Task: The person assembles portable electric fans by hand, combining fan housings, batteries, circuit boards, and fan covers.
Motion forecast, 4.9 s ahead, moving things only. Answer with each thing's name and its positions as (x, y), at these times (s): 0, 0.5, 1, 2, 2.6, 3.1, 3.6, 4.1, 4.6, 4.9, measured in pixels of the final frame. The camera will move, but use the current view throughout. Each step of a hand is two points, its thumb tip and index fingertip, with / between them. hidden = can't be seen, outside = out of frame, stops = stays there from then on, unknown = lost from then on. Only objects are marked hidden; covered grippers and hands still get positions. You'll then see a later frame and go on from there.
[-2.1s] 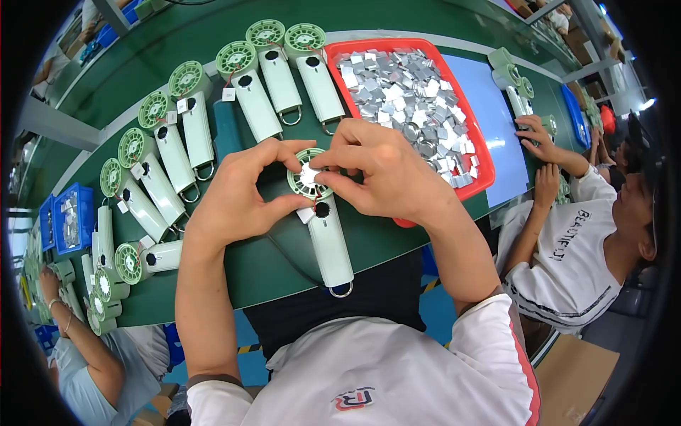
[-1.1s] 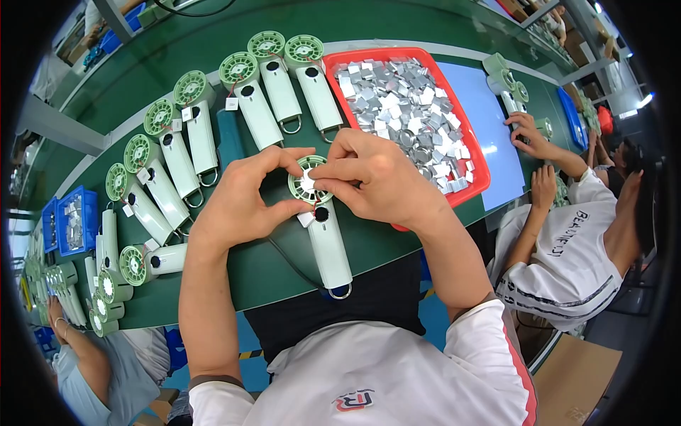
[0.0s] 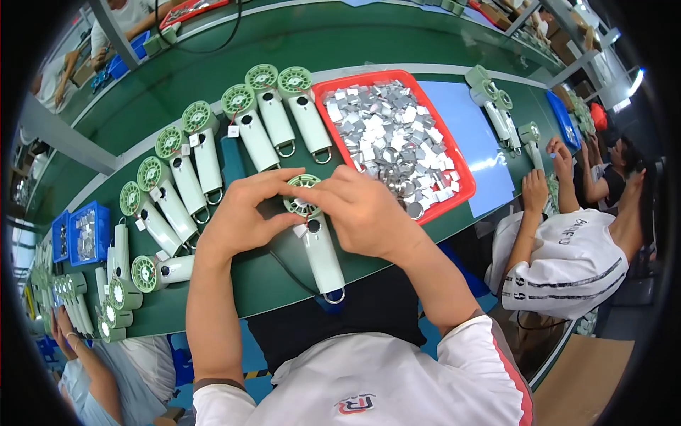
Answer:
left hand: (299, 224)/(300, 193) (291, 226)/(287, 192) (275, 217)/(273, 170) (237, 199)/(243, 169) (231, 197)/(236, 171) stops
right hand: (329, 208)/(296, 189) (368, 219)/(368, 212) (493, 212)/(494, 212) (510, 206)/(513, 208) (508, 205)/(508, 210) (507, 202)/(504, 208) (515, 205)/(508, 208) (508, 203)/(510, 208) stops

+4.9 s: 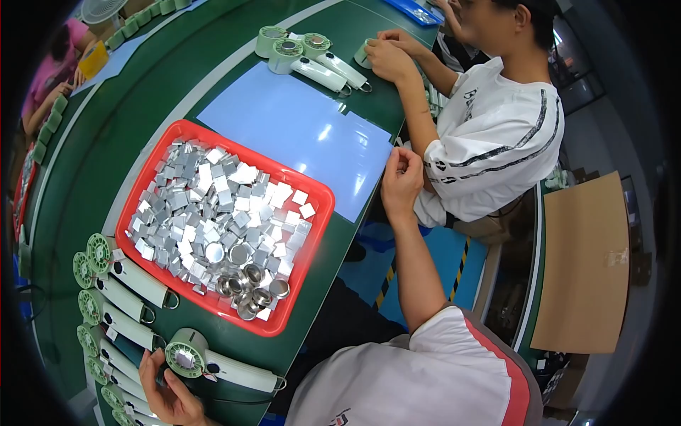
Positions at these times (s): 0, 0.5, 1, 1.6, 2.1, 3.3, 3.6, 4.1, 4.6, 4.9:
small blue thermal pad: hidden (414, 169) (261, 299) (221, 392) (228, 386) (224, 384) (203, 367) (184, 357) (185, 356) (187, 348)
left hand: (161, 374)/(143, 358) (161, 371)/(143, 354) (160, 382)/(148, 367) (221, 406)/(222, 390) (221, 396)/(229, 384) (217, 392)/(214, 394) (198, 379)/(195, 380) (180, 370)/(177, 369) (180, 366)/(179, 366) (180, 358)/(180, 357)
right hand: (392, 151)/(398, 150) (403, 151)/(407, 150) (273, 297)/(268, 291) (228, 397)/(220, 391) (235, 387)/(228, 381) (231, 374)/(225, 371) (213, 360)/(210, 357) (194, 354)/(182, 343) (191, 353)/(181, 339) (192, 348)/(189, 335)

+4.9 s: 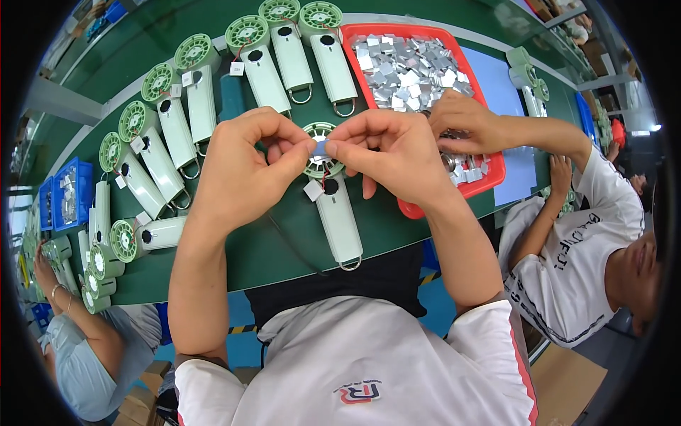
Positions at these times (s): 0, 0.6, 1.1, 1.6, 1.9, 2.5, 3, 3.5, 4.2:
left hand: (305, 148)/(300, 147) (306, 149)/(301, 149) (303, 149)/(299, 147) (308, 149)/(301, 148) (309, 148)/(302, 146) (295, 149)/(298, 130) (309, 183)/(316, 127) (310, 181)/(311, 136) (312, 180)/(316, 141)

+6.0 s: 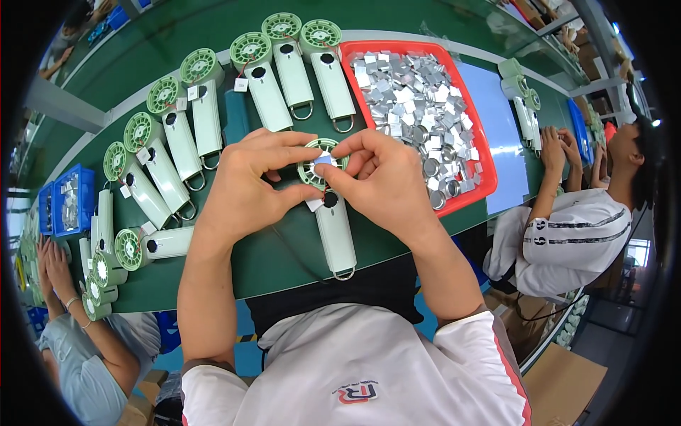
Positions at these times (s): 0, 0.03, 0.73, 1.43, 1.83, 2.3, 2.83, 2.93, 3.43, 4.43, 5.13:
white square wired cooling chip: (314, 203) (314, 203) (314, 203) (312, 206) (325, 204) (330, 172) (327, 174) stops
left hand: (314, 193)/(318, 152) (314, 194)/(318, 152) (312, 193)/(317, 156) (309, 198)/(317, 164) (309, 178)/(317, 161) (311, 177)/(317, 156) (313, 185)/(321, 160) (314, 187)/(322, 163) (306, 185)/(313, 164) stops
right hand: (325, 169)/(340, 155) (325, 169)/(340, 155) (331, 171)/(335, 157) (326, 219)/(326, 206) (336, 213)/(335, 201) (344, 169)/(336, 158) (338, 169)/(331, 158) (337, 170)/(330, 157) (339, 186)/(335, 151) (340, 186)/(336, 151) (346, 178)/(341, 165)

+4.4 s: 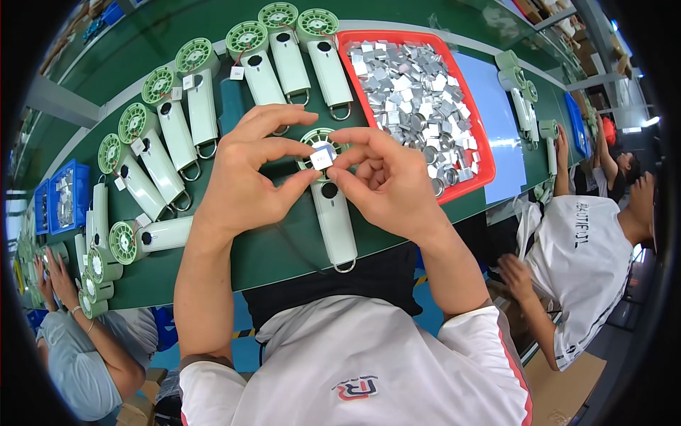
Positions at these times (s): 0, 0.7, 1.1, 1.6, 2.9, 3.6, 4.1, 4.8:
right hand: (338, 174)/(333, 138) (344, 166)/(339, 152) (335, 176)/(336, 168) (340, 171)/(342, 160) (328, 180)/(330, 172) (332, 176)/(333, 169) (338, 179)/(338, 171) (330, 173)/(332, 163)

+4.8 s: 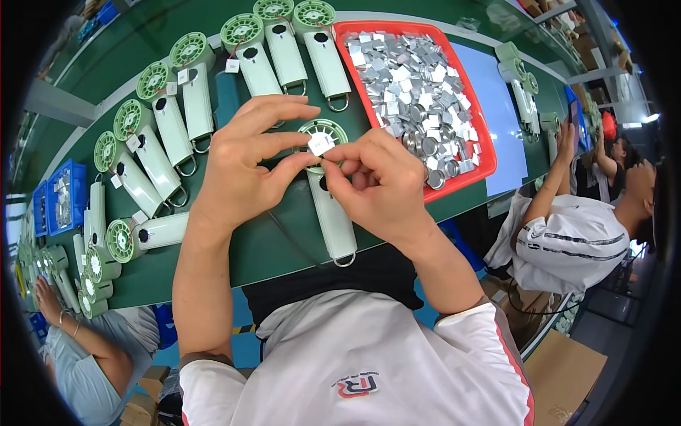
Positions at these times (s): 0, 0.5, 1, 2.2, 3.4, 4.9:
right hand: (328, 165)/(330, 155) (339, 164)/(338, 155) (328, 165)/(335, 157) (334, 155)/(327, 130) (339, 158)/(330, 134) (339, 150)/(327, 134)

